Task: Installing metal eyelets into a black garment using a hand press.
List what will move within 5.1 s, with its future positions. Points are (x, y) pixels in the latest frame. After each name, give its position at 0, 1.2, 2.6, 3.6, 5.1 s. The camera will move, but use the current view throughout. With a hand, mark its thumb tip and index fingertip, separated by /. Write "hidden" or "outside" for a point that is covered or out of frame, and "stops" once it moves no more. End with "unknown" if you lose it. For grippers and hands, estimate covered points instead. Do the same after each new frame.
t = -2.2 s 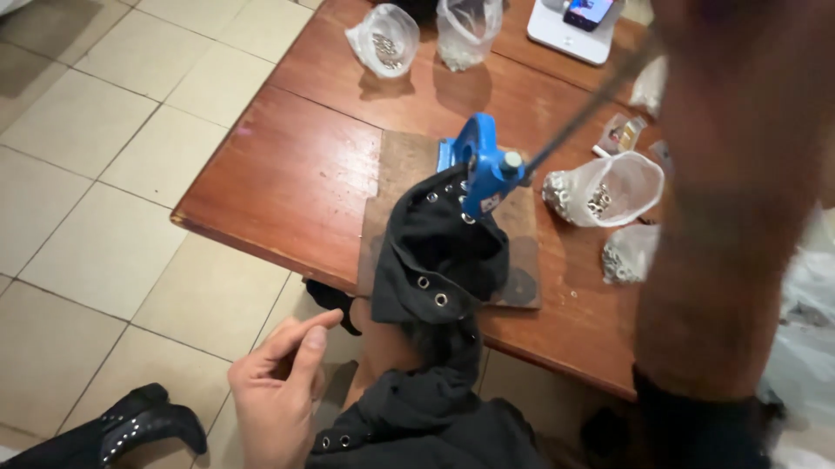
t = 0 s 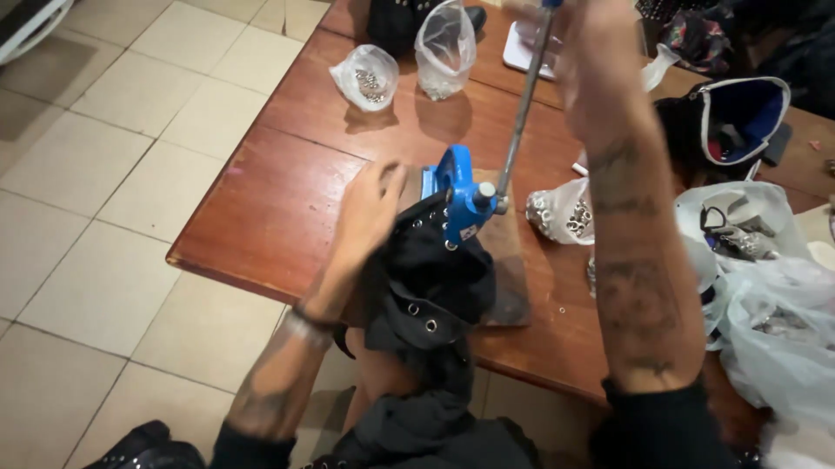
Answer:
black garment with eyelets: (428, 332) (432, 320) (442, 450) (441, 448) (420, 447)
small metal eyelet: hidden hidden hidden (590, 209) (420, 395)
left hand: (402, 168)/(398, 158) (377, 229)/(396, 221) (451, 440)/(442, 425) (451, 440)/(441, 425) (444, 460)/(439, 444)

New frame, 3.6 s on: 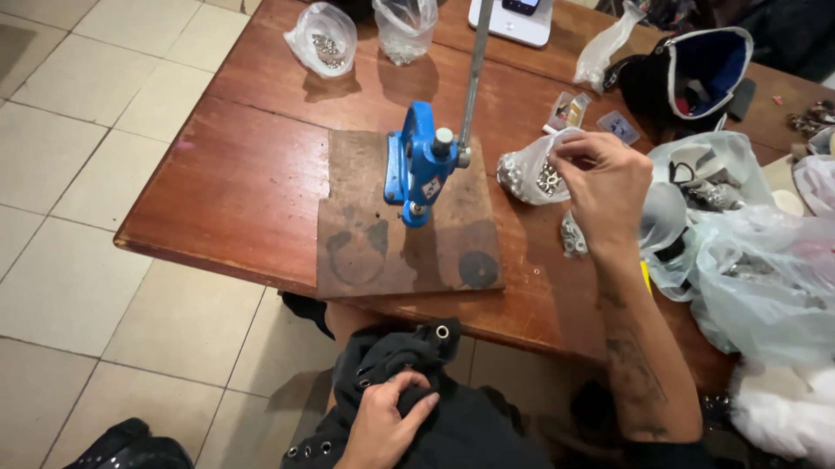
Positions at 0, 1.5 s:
black garment with eyelets: (424, 406) (400, 404)
small metal eyelet: (553, 154) (398, 352)
left hand: (433, 396)/(423, 384) (425, 412)/(419, 398)
right hand: (553, 153)/(558, 144) (437, 263)/(443, 223)

